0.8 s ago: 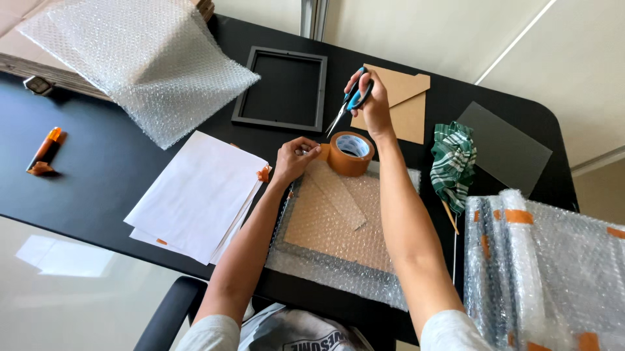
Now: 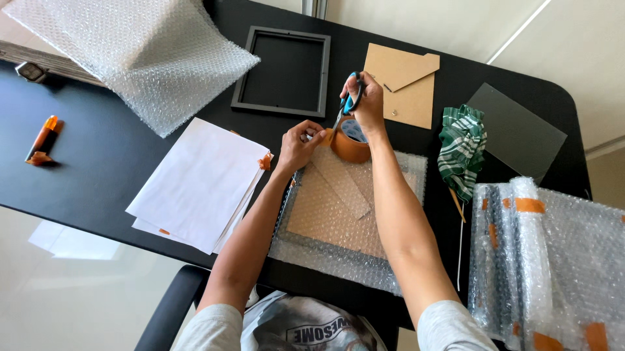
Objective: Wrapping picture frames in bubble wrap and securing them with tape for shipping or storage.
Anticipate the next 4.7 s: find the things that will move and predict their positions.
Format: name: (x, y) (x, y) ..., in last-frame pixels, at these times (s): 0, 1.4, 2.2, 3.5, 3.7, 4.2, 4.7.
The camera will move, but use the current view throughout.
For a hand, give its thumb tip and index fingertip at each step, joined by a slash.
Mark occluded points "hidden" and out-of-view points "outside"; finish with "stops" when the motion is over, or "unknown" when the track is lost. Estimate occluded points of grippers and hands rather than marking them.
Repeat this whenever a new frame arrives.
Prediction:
blue-handled scissors: (346, 103) (345, 114) (457, 190) (446, 217) stops
strip of orange tape: (327, 137) (327, 137) (317, 171) (356, 226) (345, 217) (308, 246) (321, 222)
bubble-wrapped picture frame: (347, 213) (347, 213) (347, 213) (347, 213) (351, 200) (354, 205) (354, 206)
left hand: (325, 132)/(323, 130) (325, 131)/(322, 130) (317, 172)/(317, 164) (264, 231)/(281, 222) (276, 239)/(282, 245) (281, 241)/(284, 239) (292, 244)/(292, 240)
right hand: (349, 76)/(347, 87) (334, 96)/(346, 99) (430, 156)/(465, 171) (358, 229)/(364, 225) (336, 249)/(352, 224) (316, 258)/(308, 248) (315, 250)/(321, 225)

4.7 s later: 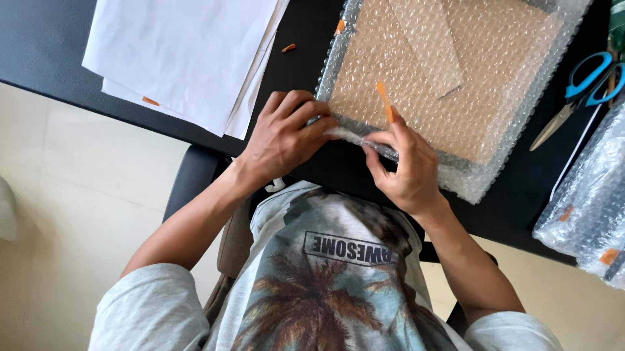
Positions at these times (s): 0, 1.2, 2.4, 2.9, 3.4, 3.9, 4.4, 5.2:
strip of orange tape: (386, 101) (358, 109) (351, 113) (368, 107) (350, 109) (352, 108) (352, 104) (348, 114)
left hand: (334, 130)/(335, 124) (344, 112)/(337, 109) (342, 110)/(325, 111) (343, 111)/(322, 112) (341, 110)/(325, 110) (345, 119)/(333, 110) (347, 114)/(335, 108) (345, 112)/(336, 109)
right hand: (367, 142)/(387, 110) (362, 131)/(370, 115) (347, 125)/(357, 122) (360, 122)/(372, 113) (348, 122)/(359, 108) (352, 125)/(363, 104) (348, 117)/(401, 66) (337, 139)/(355, 89)

